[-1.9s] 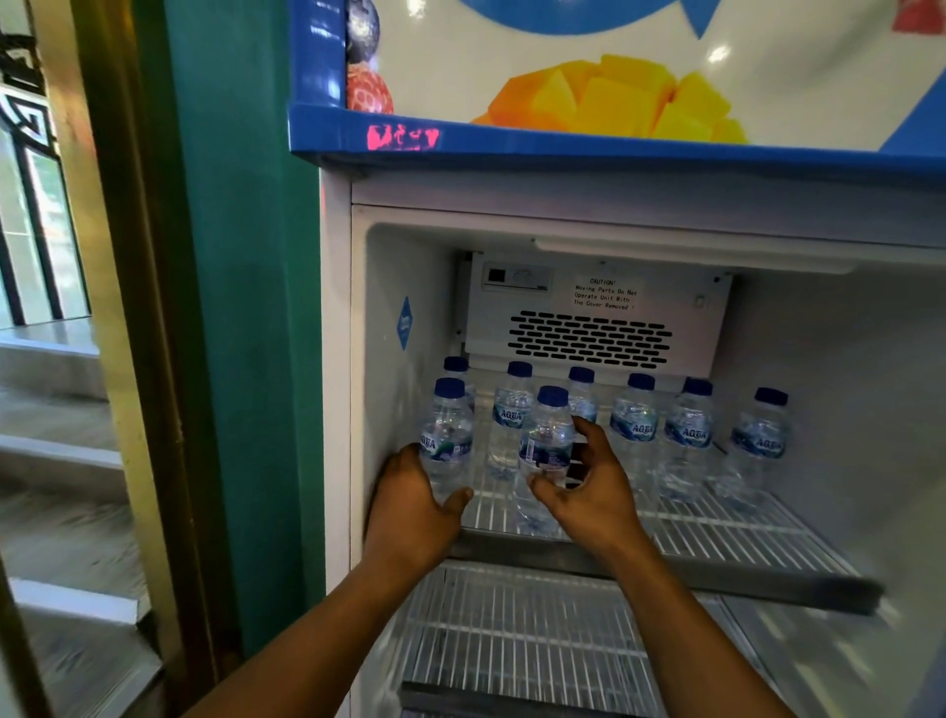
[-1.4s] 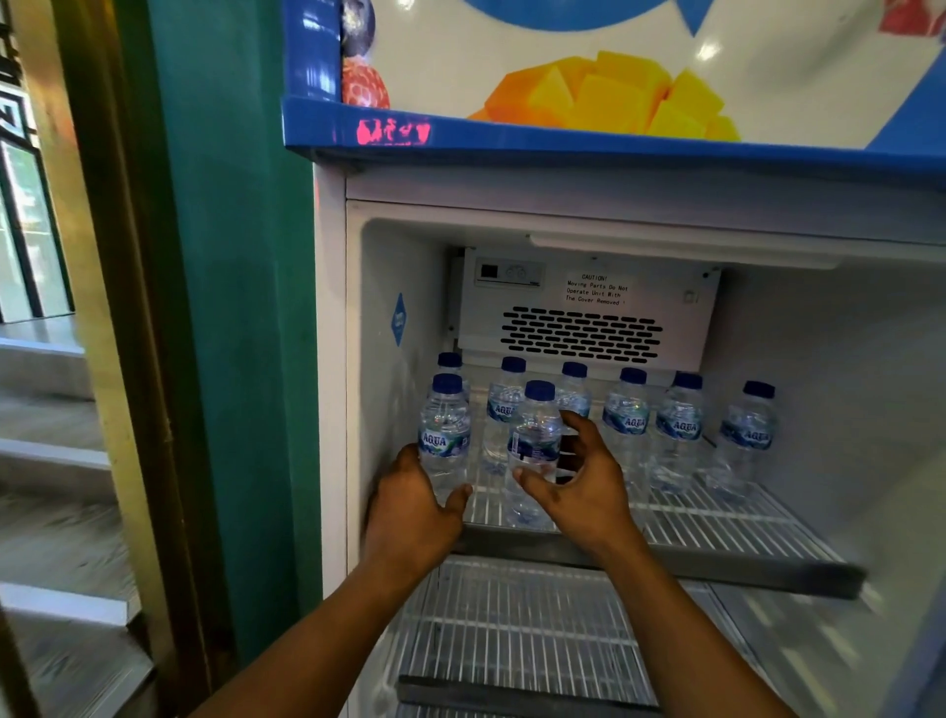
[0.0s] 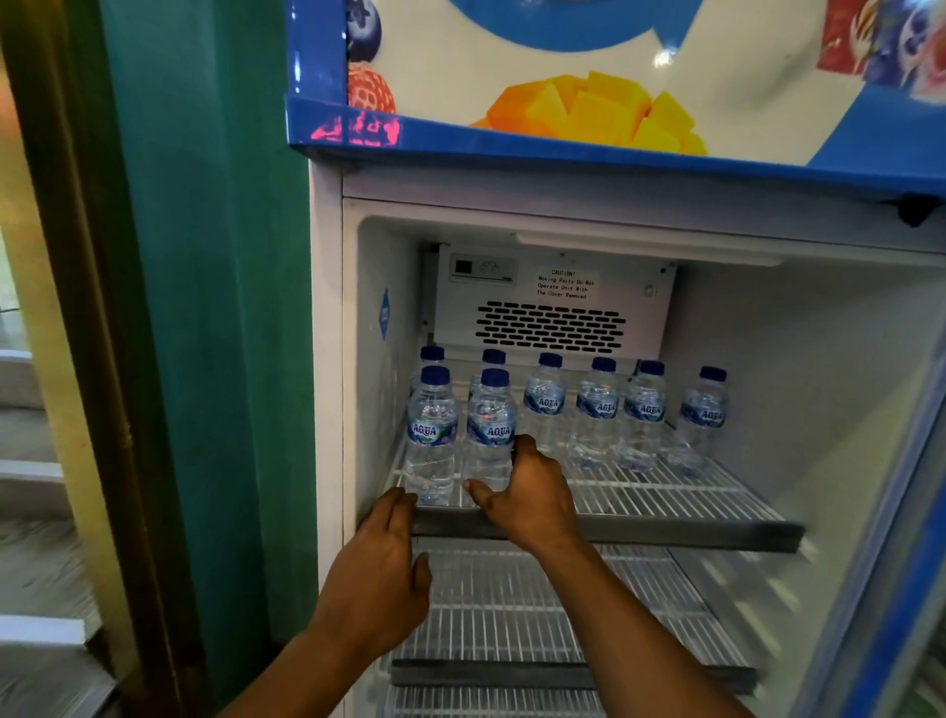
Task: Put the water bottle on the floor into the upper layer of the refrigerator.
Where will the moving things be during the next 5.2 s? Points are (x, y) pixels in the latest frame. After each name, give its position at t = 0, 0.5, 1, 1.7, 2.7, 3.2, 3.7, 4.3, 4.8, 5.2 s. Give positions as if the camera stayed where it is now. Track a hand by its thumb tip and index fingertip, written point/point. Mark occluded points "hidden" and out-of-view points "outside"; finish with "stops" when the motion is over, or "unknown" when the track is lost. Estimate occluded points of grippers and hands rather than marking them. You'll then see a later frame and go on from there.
small clear water bottle with blue cap: hidden hidden hidden outside outside outside (512, 446) (503, 479) (526, 494) (578, 476)
small clear water bottle with blue cap: hidden hidden hidden outside outside outside (619, 428) (573, 434) (580, 432) (661, 418)
left hand: (438, 554)/(416, 480) (408, 617)/(399, 540) outside outside outside outside/(409, 626) (541, 446)/(507, 373) (523, 478)/(500, 408) (551, 491)/(522, 424) (598, 466)/(583, 409)
right hand: (466, 479)/(505, 444) (466, 476)/(513, 437) outside outside outside outside/(561, 654) (604, 412)/(619, 375) (538, 466)/(573, 416) (546, 461)/(566, 426) (586, 498)/(580, 445)

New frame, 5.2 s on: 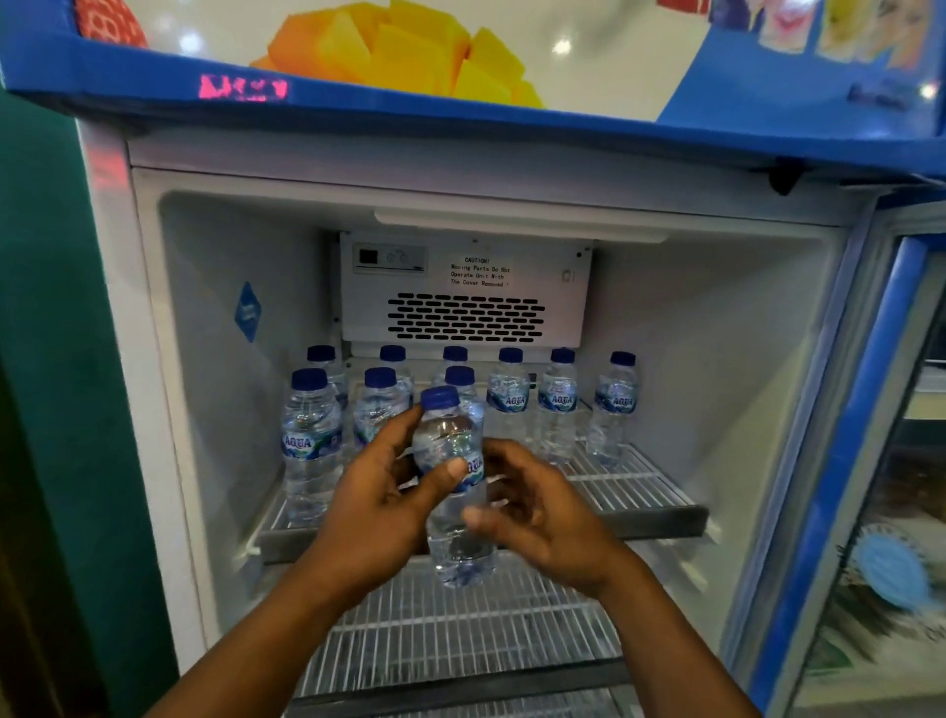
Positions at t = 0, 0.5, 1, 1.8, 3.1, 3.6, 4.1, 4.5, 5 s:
small clear water bottle with blue cap: (451, 486) (550, 426) (532, 437) (521, 437) hidden hidden hidden hidden (520, 426)
left hand: (467, 473)/(449, 410) (483, 480)/(473, 439) (462, 512)/(467, 470) (463, 517)/(474, 485) outside outside outside outside outside
right hand: (463, 509)/(464, 448) (519, 458)/(550, 418) (504, 477)/(539, 429) (502, 477)/(524, 427) outside outside outside outside outside

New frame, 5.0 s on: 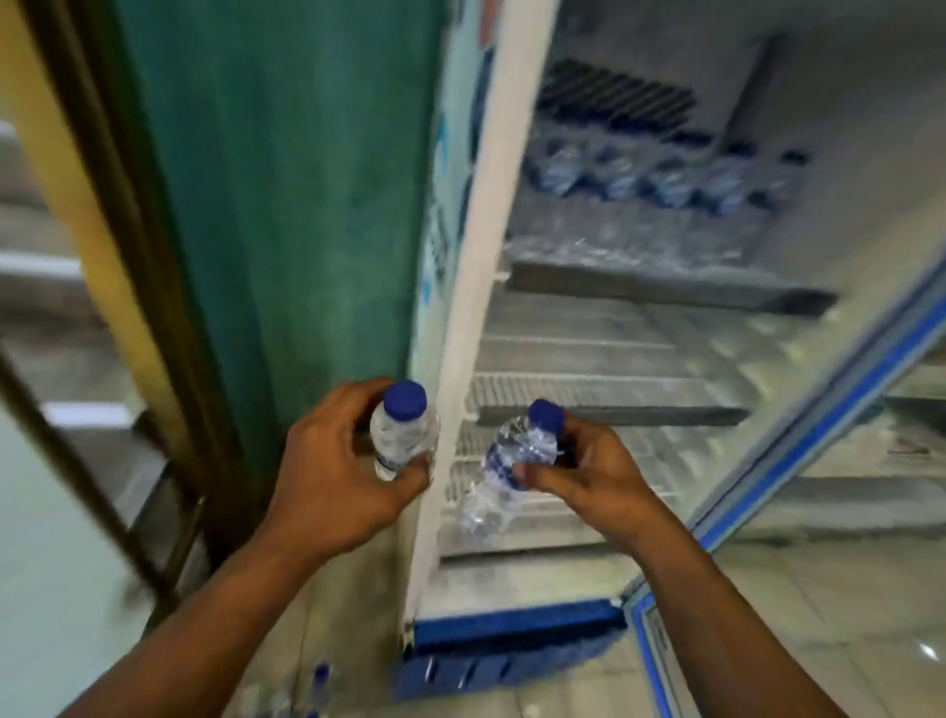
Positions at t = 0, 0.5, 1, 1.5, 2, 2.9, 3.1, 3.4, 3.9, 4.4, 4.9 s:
small clear water bottle with blue cap: (402, 432) (682, 229) (752, 222) (742, 236) (754, 238) (844, 221) (870, 210) (831, 222) (821, 228) stops
small clear water bottle with blue cap: (510, 468) (845, 244) (787, 213) (768, 221) stops
left hand: (424, 466)/(408, 395) (741, 211)/(717, 139) (800, 203)/(788, 140) (790, 222)/(757, 166) (797, 224)/(775, 170) (895, 230)/(864, 159) (849, 235)/(822, 180) (762, 282)/(764, 246) (746, 286)/(749, 256) (739, 290)/(742, 258) (675, 320)/(673, 297)
right hand: (515, 479)/(521, 432) (890, 178)/(855, 188) (762, 226)/(801, 180) (749, 240)/(770, 199) (736, 248)/(760, 214) (801, 267)/(836, 210) (833, 239)/(885, 198) (805, 246)/(836, 216) (796, 251)/(824, 228) (789, 266)/(832, 229) (795, 273)/(804, 264)

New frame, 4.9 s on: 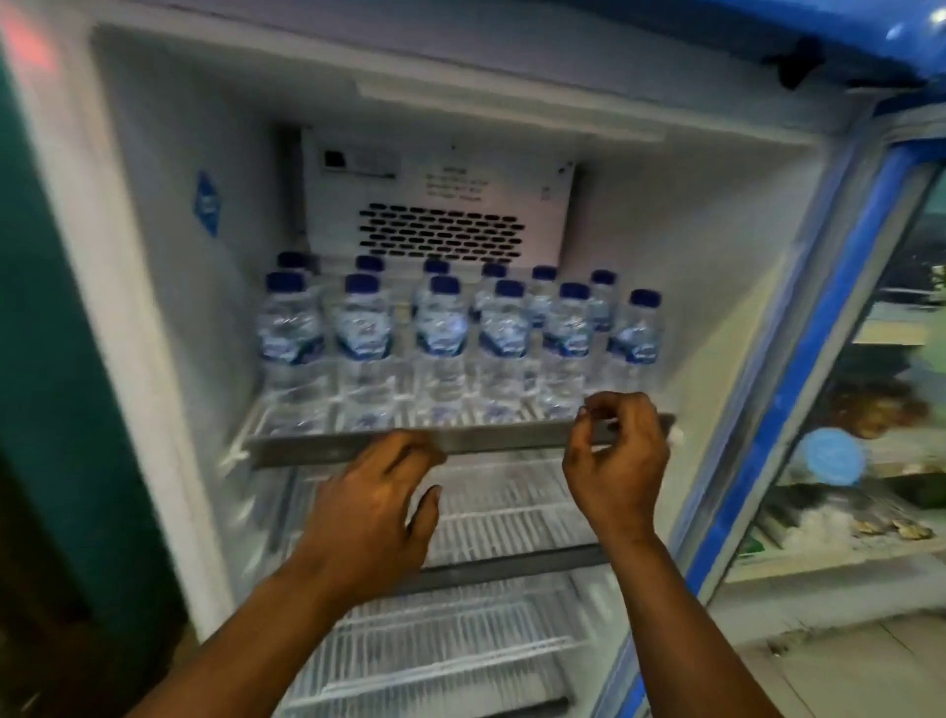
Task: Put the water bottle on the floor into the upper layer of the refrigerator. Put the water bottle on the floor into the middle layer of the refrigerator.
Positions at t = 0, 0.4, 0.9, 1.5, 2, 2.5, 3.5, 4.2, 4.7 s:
small clear water bottle with blue cap: hidden hidden outside outside outside outside (187, 649) (236, 657) (261, 645)
small clear water bottle with blue cap: hidden hidden outside outside outside outside (314, 526) (308, 525) (300, 526)
left hand: (427, 501)/(432, 467) outside outside outside outside outside (241, 688)/(191, 615) (286, 696)/(244, 612) (298, 688)/(264, 613)
right hand: (576, 421)/(581, 412) outside outside outside outside outside (313, 548)/(316, 489) (297, 580)/(314, 524) (299, 585)/(324, 518)

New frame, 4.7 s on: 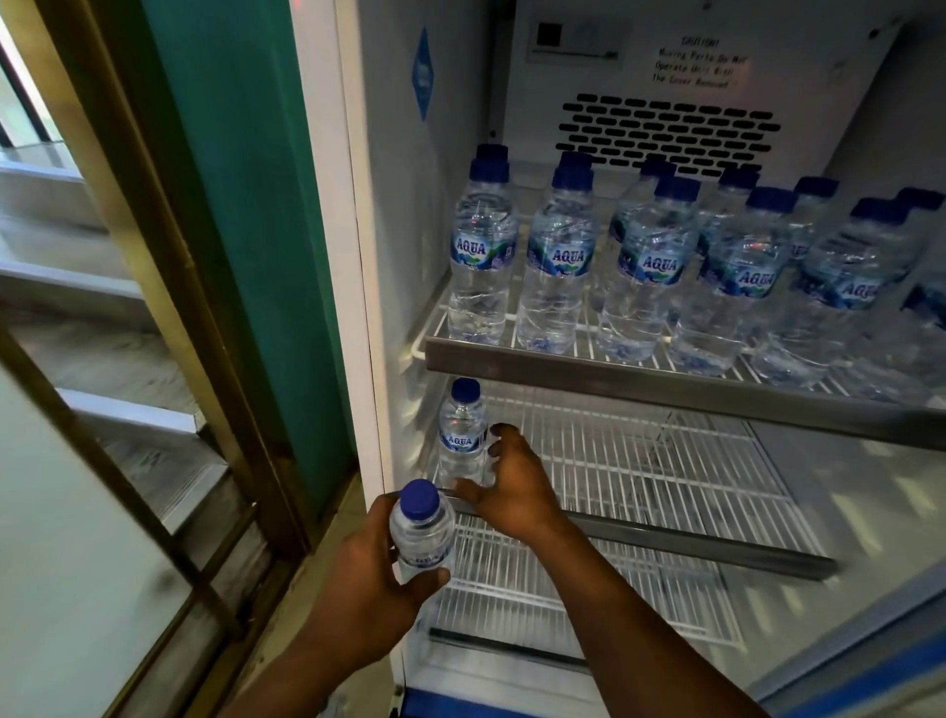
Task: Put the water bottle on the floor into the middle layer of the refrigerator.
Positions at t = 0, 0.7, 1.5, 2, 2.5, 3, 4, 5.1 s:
small clear water bottle with blue cap: (423, 530) (543, 461) (526, 444) stops
small clear water bottle with blue cap: outside outside outside outside outside outside (209, 602) (481, 516)
small clear water bottle with blue cap: outside outside outside outside outside outside (295, 637) (598, 455)
left hand: (449, 579)/(427, 503) (479, 530)/(457, 463) (415, 566)/(395, 499) (358, 628)/(348, 554) outside outside (195, 632)/(212, 574) (498, 532)/(485, 463)
right hand: (455, 486)/(483, 432) (507, 496)/(538, 442) (505, 491)/(530, 446) (521, 511)/(554, 466) outside outside (272, 658)/(309, 602) (587, 463)/(611, 423)

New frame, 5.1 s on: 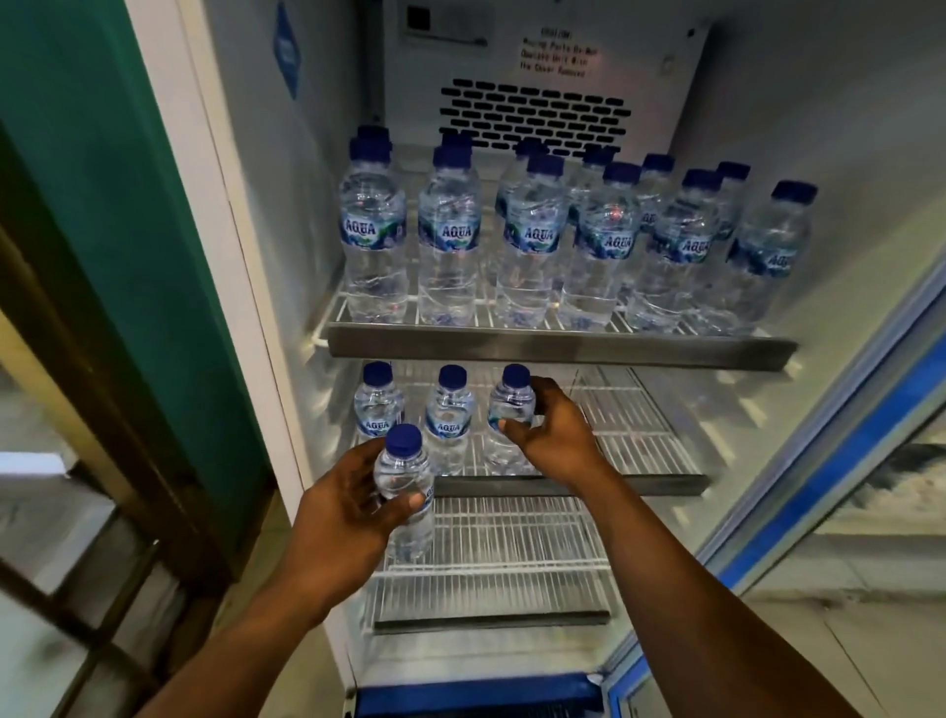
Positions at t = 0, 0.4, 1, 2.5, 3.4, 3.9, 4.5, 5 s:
small clear water bottle with blue cap: (405, 491) (416, 491) (431, 498) (564, 419) (553, 418) stops
small clear water bottle with blue cap: outside outside outside outside outside outside outside (189, 713)
small clear water bottle with blue cap: outside outside outside outside outside outside outside (238, 681)
left hand: (421, 502)/(402, 440) (433, 503)/(413, 440) (448, 510)/(431, 449) (447, 517)/(447, 479) (267, 639)/(272, 609) outside outside outside/(202, 679)
right hand: (500, 428)/(518, 388) (490, 452)/(517, 409) (487, 456)/(517, 419) (545, 443)/(574, 410) (386, 623)/(383, 615) outside outside (228, 701)/(262, 653)

